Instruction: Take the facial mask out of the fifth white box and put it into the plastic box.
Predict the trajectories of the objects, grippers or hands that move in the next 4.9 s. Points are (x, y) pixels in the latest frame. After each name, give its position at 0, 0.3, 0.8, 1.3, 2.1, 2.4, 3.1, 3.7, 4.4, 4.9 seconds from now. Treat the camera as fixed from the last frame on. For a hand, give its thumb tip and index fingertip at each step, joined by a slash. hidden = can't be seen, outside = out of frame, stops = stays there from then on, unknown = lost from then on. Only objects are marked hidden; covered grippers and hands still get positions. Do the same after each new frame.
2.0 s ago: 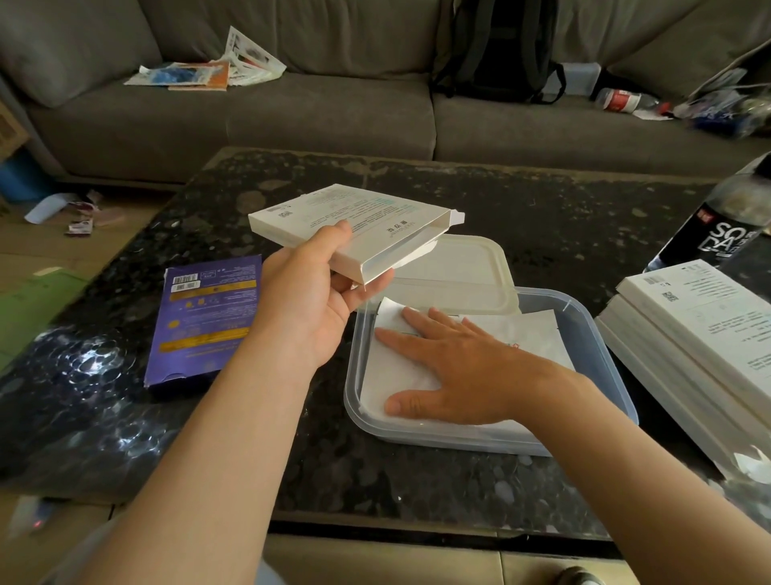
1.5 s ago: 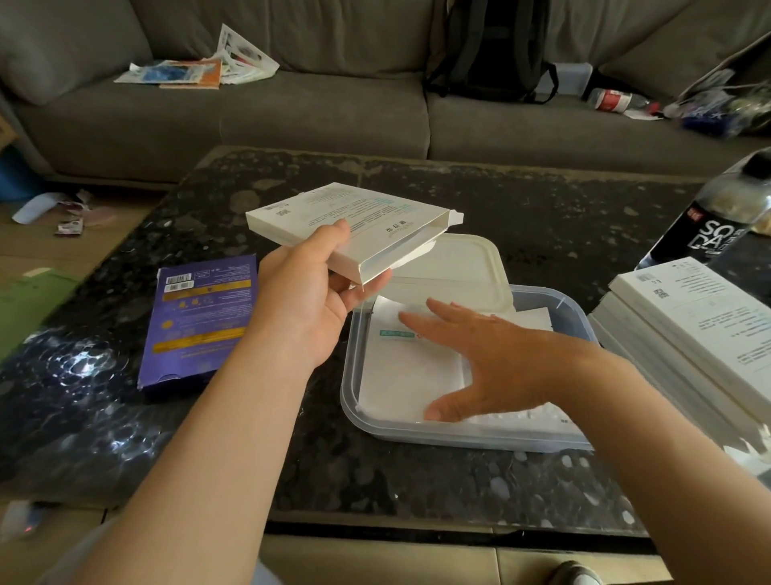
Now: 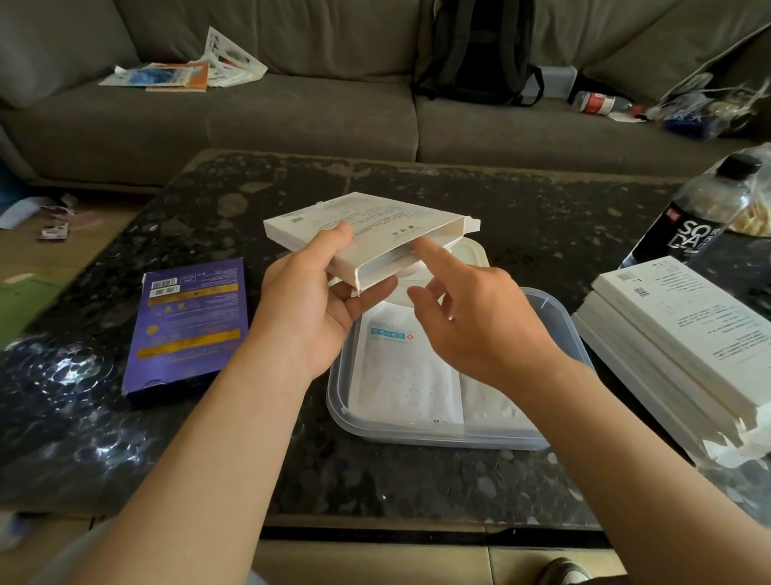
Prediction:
white cardboard mask box: (365, 233) (371, 233) (371, 244) (338, 233) (326, 228) (335, 230) (353, 234) stops
white mask sachet with teal label: hidden hidden (402, 287) (408, 255) (494, 305) (497, 361) (508, 371) stops
left hand: (349, 224)/(345, 211) (359, 233)/(352, 211) (364, 241)/(356, 221) (336, 233)/(329, 216) (333, 233)/(318, 215) (340, 235)/(324, 217) (356, 237)/(335, 217) stops
right hand: (409, 285)/(410, 223) (421, 281)/(415, 249) (425, 282)/(427, 273) (442, 261)/(447, 248) (507, 236)/(515, 239) (493, 295)/(501, 294) (441, 403)/(452, 320) (448, 406)/(465, 317) (448, 398)/(456, 318) (451, 410)/(459, 320)

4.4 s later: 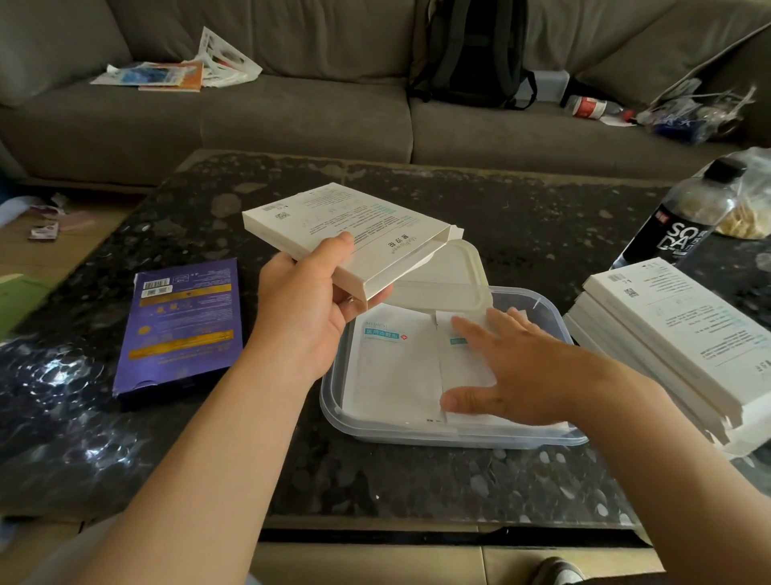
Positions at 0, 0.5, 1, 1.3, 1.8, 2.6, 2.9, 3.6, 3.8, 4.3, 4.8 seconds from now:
white cardboard mask box: (348, 232) (348, 234) (345, 234) (356, 235) (383, 244) (344, 238) (322, 232) (304, 225) (307, 224) (315, 226) (329, 231)
white mask sachet with teal label: hidden hidden hidden hidden hidden (423, 249) (478, 224) (403, 355) (402, 357) (396, 363) (401, 365)
left hand: (350, 236)/(331, 217) (350, 237)/(329, 218) (344, 229)/(325, 214) (351, 229)/(336, 215) (372, 240)/(366, 220) (339, 236)/(332, 222) (330, 236)/(315, 220) (312, 225)/(292, 216) (314, 226)/(297, 216) (321, 228)/(303, 217) (333, 235)/(315, 221)
right hand: (442, 398)/(450, 318) (445, 409)/(453, 321) (433, 300)/(427, 268) (417, 303)/(409, 244) (410, 295)/(404, 266) (452, 249)/(467, 237) (526, 204)/(538, 209) (399, 328)/(425, 279) (381, 354)/(400, 291) (370, 408)/(367, 315) (371, 407)/(366, 316)

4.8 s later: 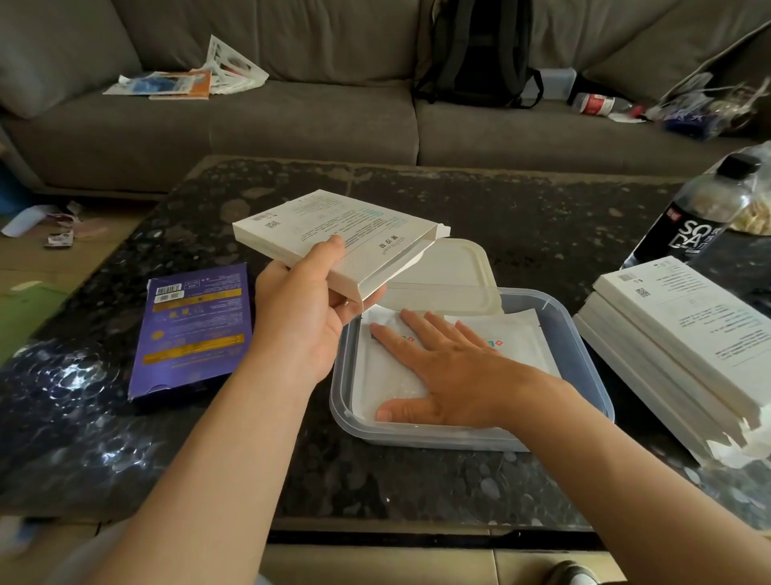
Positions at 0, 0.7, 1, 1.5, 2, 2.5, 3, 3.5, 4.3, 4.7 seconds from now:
white cardboard mask box: (336, 235) (355, 244) (378, 254) (356, 249) (361, 240) (364, 247) (378, 251) (392, 259) (403, 259) (461, 254)
white mask sachet with teal label: hidden (380, 265) (389, 289) (421, 251) (524, 208) (507, 344) (490, 370) (506, 368) (509, 372) (504, 375)
left hand: (340, 240)/(322, 226) (341, 232)/(342, 227) (359, 240)/(368, 236) (339, 237)/(349, 237) (323, 228)/(337, 235) (338, 231)/(345, 232) (362, 237)/(360, 235) (378, 245)/(377, 241) (389, 247)/(387, 242) (429, 245)/(444, 242)
right hand: (380, 409)/(374, 319) (404, 294)/(397, 246) (398, 297)/(381, 262) (438, 271)/(437, 258) (566, 210)/(560, 201) (507, 289)/(498, 299) (425, 373)/(447, 323) (464, 416)/(453, 318) (456, 415)/(449, 320) (584, 285)/(551, 273)

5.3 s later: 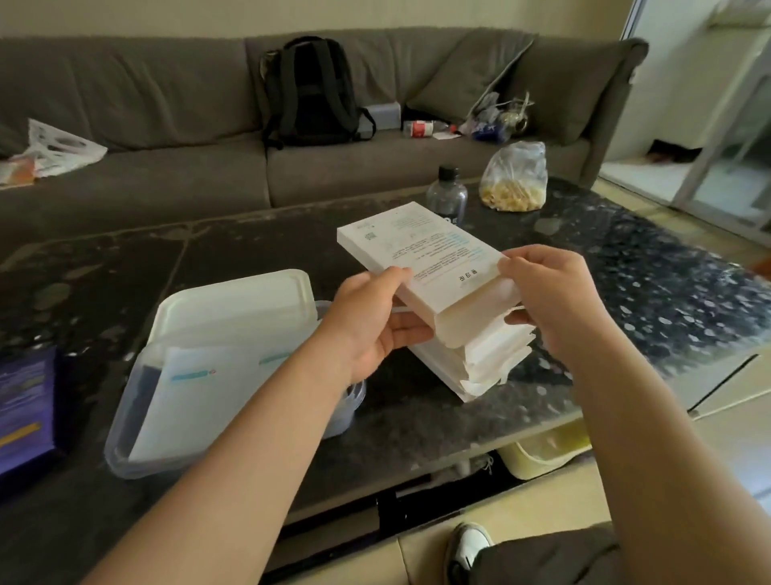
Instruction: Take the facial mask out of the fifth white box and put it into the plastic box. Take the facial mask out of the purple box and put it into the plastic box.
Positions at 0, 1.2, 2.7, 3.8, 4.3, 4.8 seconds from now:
white cardboard mask box: (424, 258) (447, 286) stops
purple mask box: (18, 413) (18, 413) (29, 416) (146, 315) (172, 303) (155, 293)
left hand: (410, 270)/(420, 264) (393, 274)/(356, 263) outside (94, 338)/(111, 304) (143, 329)/(149, 293) (141, 321)/(131, 287)
right hand: (507, 263)/(492, 262) (493, 254)/(497, 261) outside/(17, 428) (171, 304)/(182, 262) (218, 315)/(217, 257) (209, 286)/(244, 307)

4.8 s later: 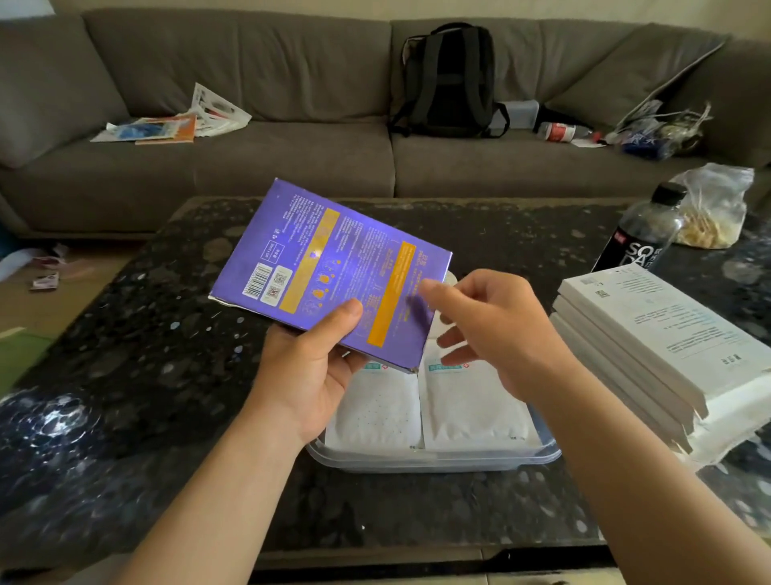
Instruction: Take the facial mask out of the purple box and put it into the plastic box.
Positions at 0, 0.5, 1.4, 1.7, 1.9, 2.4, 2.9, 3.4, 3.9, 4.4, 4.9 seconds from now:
purple mask box: (334, 274) (332, 274) (317, 276) (318, 276) (316, 275) (318, 274) (309, 273) (316, 272) (307, 270) (292, 264) (271, 265)
blue-bordered floral mask sachet: hidden hidden hidden hidden hidden hidden hidden hidden (408, 259) (411, 240) (444, 216)
left hand: (360, 310)/(348, 272) (356, 306)/(344, 269) (332, 290)/(341, 273) (333, 287)/(349, 287) (332, 290)/(342, 290) (339, 297)/(341, 276) (334, 296)/(334, 272) (345, 293)/(340, 275) (333, 293)/(332, 270) (319, 284)/(324, 267) (298, 278)/(300, 274)
right hand: (423, 285)/(445, 313) (430, 294)/(434, 310) (402, 318)/(409, 318) (420, 301)/(396, 313) (407, 301)/(392, 312) (409, 296)/(409, 302) (403, 300)/(400, 307) (403, 300)/(390, 312) (392, 286)/(423, 303) (440, 232)/(466, 251) (518, 198)/(537, 176)

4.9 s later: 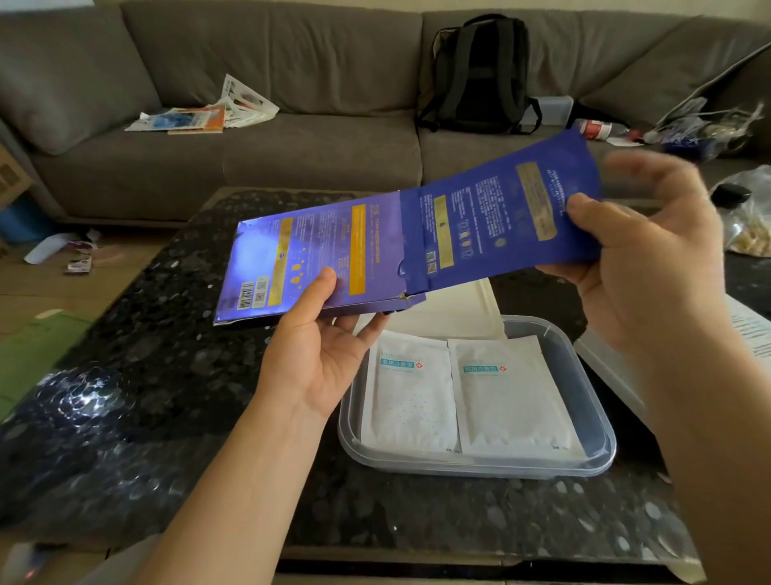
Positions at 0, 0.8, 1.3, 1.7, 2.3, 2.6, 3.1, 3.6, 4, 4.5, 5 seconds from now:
purple mask box: (316, 258) (290, 255) (293, 252) (310, 255) (325, 258) (330, 261) (354, 267) (321, 262) (316, 266) (293, 261) (292, 257)
blue-bordered floral mask sachet: (500, 213) (506, 335) (477, 392) (489, 412) stops
blue-bordered floral mask sachet: hidden (388, 230) (393, 230) (411, 240) (428, 250) (433, 253) (464, 279) (473, 258) (463, 261) (531, 258) (469, 360)
left hand: (341, 272)/(339, 268) (318, 264)/(315, 267) (321, 264)/(317, 266) (337, 269)/(334, 258) (351, 275)/(347, 267) (357, 279)/(351, 263) (381, 291)/(377, 270) (355, 279)/(343, 266) (345, 280)/(345, 275) (323, 267)/(319, 271) (320, 265)/(316, 267)
right hand: (580, 196)/(604, 173) (558, 260)/(565, 276) (509, 351)/(530, 332) (411, 409)/(413, 346) (407, 404)/(414, 344) (416, 390)/(420, 348) (457, 277)/(460, 288) (524, 255)/(520, 215) (521, 256)/(511, 243) (618, 209)/(620, 223) (527, 316)/(523, 330)

